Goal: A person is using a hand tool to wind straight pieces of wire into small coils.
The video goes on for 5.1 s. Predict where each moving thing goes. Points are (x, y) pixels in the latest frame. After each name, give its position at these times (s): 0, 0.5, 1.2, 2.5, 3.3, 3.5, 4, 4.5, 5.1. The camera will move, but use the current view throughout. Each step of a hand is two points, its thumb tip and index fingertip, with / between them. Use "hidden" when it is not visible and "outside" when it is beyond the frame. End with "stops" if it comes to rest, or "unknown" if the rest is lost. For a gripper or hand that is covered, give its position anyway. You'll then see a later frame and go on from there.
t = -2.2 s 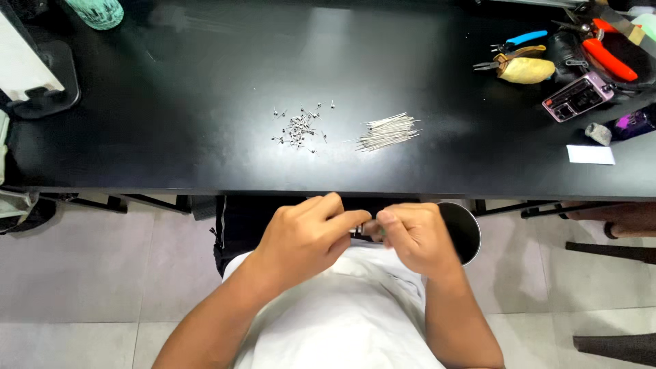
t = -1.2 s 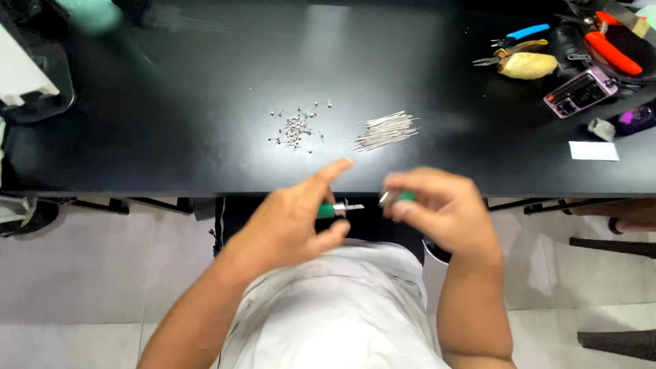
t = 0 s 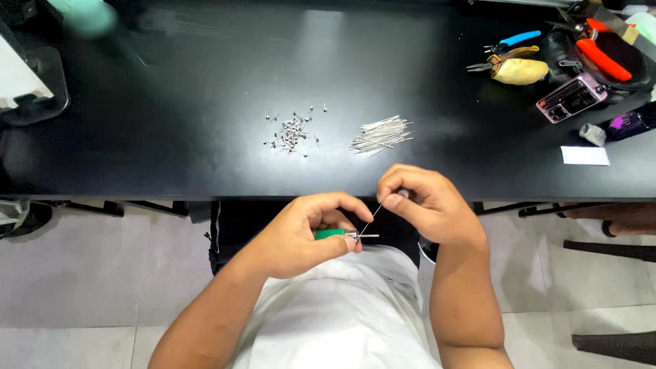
green-handled mandrel tool with steel pin: (338, 235) (333, 226) (337, 232) (335, 223) (266, 150) (287, 175) (321, 212) (337, 234) (338, 235)
green-handled winding tool with brown metal head: (402, 195) (385, 218) (370, 231) (364, 222) hidden hidden hidden hidden hidden
thin silver wire piece: (372, 217) (353, 206) (354, 237) (349, 222) hidden hidden hidden hidden hidden
left hand: (352, 243)/(370, 219) (343, 237)/(357, 214) (344, 242)/(352, 220) (334, 229)/(354, 213) (292, 144)/(274, 126) (312, 169)/(304, 146) (337, 212)/(345, 193) (356, 240)/(367, 228) (356, 241)/(367, 234)
right hand: (382, 195)/(382, 203) (386, 226)/(378, 203) (372, 235)/(371, 233) (362, 230)/(357, 220) (389, 148)/(385, 137) (393, 134)/(391, 135) (393, 133)/(393, 139) (367, 212)/(369, 218) (363, 227)/(369, 229)

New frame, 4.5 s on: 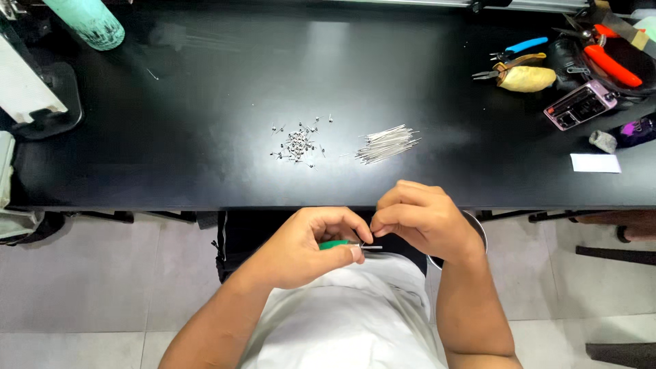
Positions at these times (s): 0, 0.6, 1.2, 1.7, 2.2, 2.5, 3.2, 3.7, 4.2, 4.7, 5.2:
green-handled mandrel tool with steel pin: (340, 245) (342, 246) (336, 227) (337, 235) (345, 232) (349, 234) (343, 231) (323, 198) (304, 200) (356, 241) (339, 226)
green-handled winding tool with brown metal head: hidden hidden (394, 226) (370, 233) (369, 229) (372, 233) (370, 229) (428, 172) (418, 184) (409, 196) (399, 208)
thin silver wire piece: (369, 237) (367, 241) (354, 218) (359, 222) (352, 238) (357, 234) (357, 228) (339, 194) hidden hidden hidden
thin silver wire piece: hidden hidden hidden hidden hidden hidden hidden hidden hidden (376, 237) (356, 208)
left hand: (360, 251)/(371, 240) (360, 253)/(370, 245) (354, 238)/(358, 216) (349, 241)/(356, 221) (339, 231)/(352, 225) (339, 225)/(363, 211) (341, 233)/(364, 211) (333, 216)/(336, 154) (328, 193)/(325, 171) (365, 242)/(376, 228) (357, 238)/(363, 217)
right hand: (371, 223)/(373, 229) (367, 238)/(373, 240) (393, 229)/(388, 209) (377, 241)/(379, 248) (381, 210)/(385, 245) (383, 216)/(389, 253) (371, 227)/(366, 227) (409, 190)/(408, 156) (394, 144)/(393, 143) (374, 235)/(386, 237) (400, 209)/(390, 189)

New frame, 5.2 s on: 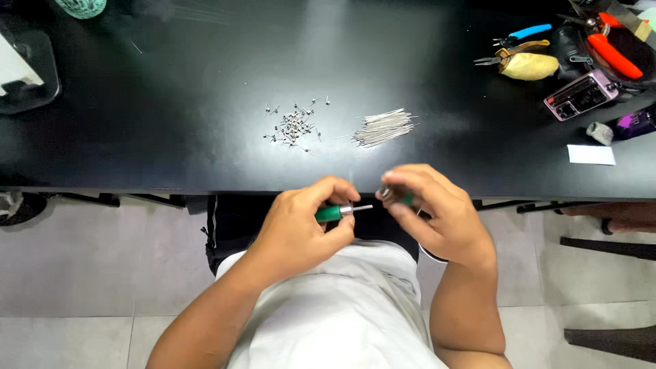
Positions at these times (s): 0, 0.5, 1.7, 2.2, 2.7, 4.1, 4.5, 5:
green-handled mandrel tool with steel pin: (334, 213) (334, 222) (341, 219) (336, 215) (272, 146) (338, 225) (334, 213) (344, 221)
green-handled winding tool with brown metal head: (396, 196) (367, 221) (367, 216) (363, 214) hidden (401, 195) (389, 209) (376, 222)
thin silver wire piece: (352, 195) (356, 217) (351, 218) (351, 212) hidden hidden hidden hidden
thin silver wire piece: hidden hidden hidden hidden hidden (364, 210) (347, 190) (359, 209)
left hand: (352, 226)/(358, 205) (346, 227)/(354, 208) (330, 217)/(352, 207) (333, 215)/(358, 178) (302, 144)/(279, 115) (357, 235)/(370, 221) (350, 222)/(352, 200) (351, 229)/(354, 210)
right hand: (397, 197)/(387, 176) (376, 230)/(375, 238) (379, 196)/(379, 230) (372, 198)/(371, 230) (396, 117)/(392, 106) (377, 208)/(374, 202) (383, 216)/(384, 202) (382, 204)/(387, 237)

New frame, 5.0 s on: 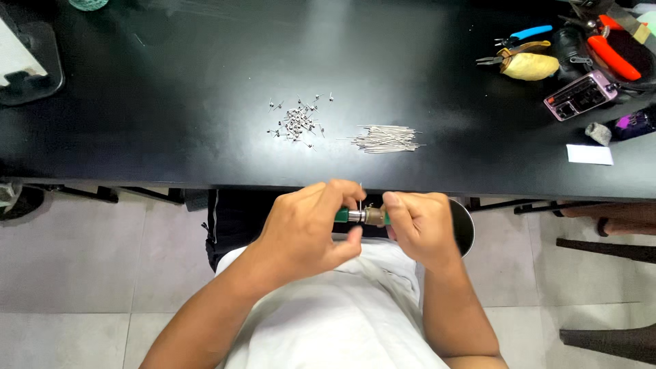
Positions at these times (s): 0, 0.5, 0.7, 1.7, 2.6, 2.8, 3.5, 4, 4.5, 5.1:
green-handled mandrel tool with steel pin: (345, 215) (345, 217) (341, 216) (328, 189) (323, 201) (330, 207) (343, 225) (337, 214) (340, 220) (347, 213)
green-handled winding tool with brown metal head: (377, 216) (371, 216) (365, 217) (415, 176) hidden hidden hidden (395, 208) (375, 218) (369, 212)
thin silver wire piece: (361, 203) (356, 217) (349, 222) (346, 186) hidden hidden hidden hidden hidden hidden
thin silver wire piece: hidden hidden hidden hidden hidden hidden (371, 206) (356, 195) (361, 214) (355, 222)
left hand: (352, 223)/(356, 204) (337, 212)/(363, 192) (332, 213)/(346, 212) (338, 208)/(347, 150) (344, 202)/(348, 182) (350, 209)/(356, 192) (360, 231)/(375, 217) (349, 227)/(360, 198) (350, 225)/(363, 204) (340, 211)/(351, 212)
right hand: (384, 199)/(388, 231) (383, 197)/(381, 232) (370, 214)/(368, 219) (397, 191)/(397, 163) (400, 139)/(403, 142) (403, 137)/(404, 142) (373, 203)/(379, 207) (392, 214)/(387, 191) (382, 225)/(384, 238) (372, 225)/(369, 212)

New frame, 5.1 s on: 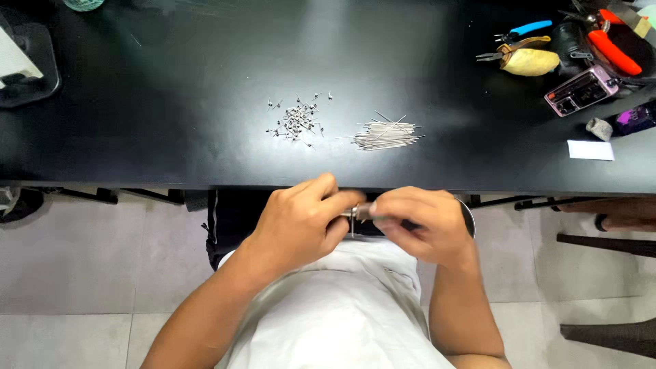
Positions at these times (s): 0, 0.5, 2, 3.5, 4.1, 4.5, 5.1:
green-handled mandrel tool with steel pin: (345, 212) (345, 211) (299, 180) (333, 207) (339, 211) stops
green-handled winding tool with brown metal head: (367, 211) (372, 211) hidden (390, 191) (375, 213) stops
thin silver wire piece: (353, 221) (358, 209) hidden hidden hidden hidden hidden
thin silver wire piece: hidden hidden hidden (354, 189) (358, 230) (349, 216) (358, 210)
left hand: (338, 210)/(349, 211) (337, 206)/(366, 185) (332, 176)/(319, 148) (346, 220)/(360, 200) (349, 223)/(357, 206) (336, 208)/(347, 204) (339, 211)/(367, 183)
right hand: (370, 224)/(367, 211) (381, 199)/(376, 217) (394, 137)/(398, 138) (396, 195)/(383, 172) (375, 218)/(373, 217) (367, 220)/(368, 198) (378, 196)/(384, 227)

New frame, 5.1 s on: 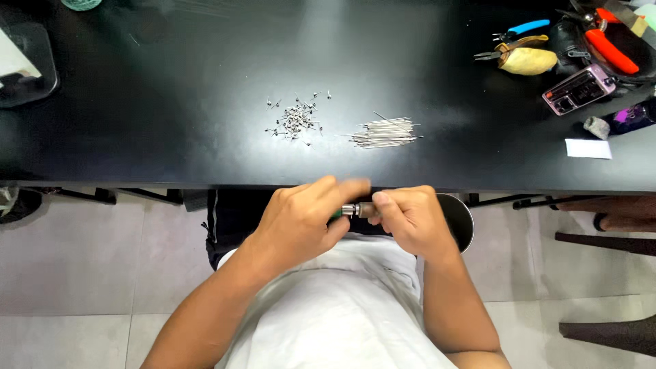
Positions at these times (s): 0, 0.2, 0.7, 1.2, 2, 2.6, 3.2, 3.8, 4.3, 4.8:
green-handled mandrel tool with steel pin: (342, 210) (342, 211) (335, 200) (275, 152) (343, 214) (338, 202) (340, 211) (346, 213) (343, 212) (336, 207)
green-handled winding tool with brown metal head: (369, 210) (368, 211) (387, 193) hidden hidden (396, 199) (376, 208) (371, 214) (367, 208) (378, 204)
thin silver wire piece: (357, 209) (351, 214) (350, 197) hidden hidden hidden hidden hidden hidden hidden
thin silver wire piece: hidden hidden hidden hidden (372, 210) (353, 191) (362, 223) (355, 212) (351, 214) (351, 204)
left hand: (337, 210)/(365, 182) (333, 210)/(348, 207) (342, 215)/(359, 160) (303, 145)/(281, 110) (360, 220)/(376, 198) (352, 214)/(357, 189) (351, 218)/(356, 196) (337, 210)/(364, 185) (335, 214)/(349, 206) (339, 214)/(356, 162)
right hand: (376, 194)/(383, 226) (365, 222)/(361, 205) (387, 199)/(380, 187) (402, 120)/(400, 115) (377, 195)/(383, 196) (393, 205)/(392, 187) (375, 211)/(377, 209) (381, 189)/(384, 227) (377, 190)/(381, 221) (380, 206)/(374, 199)

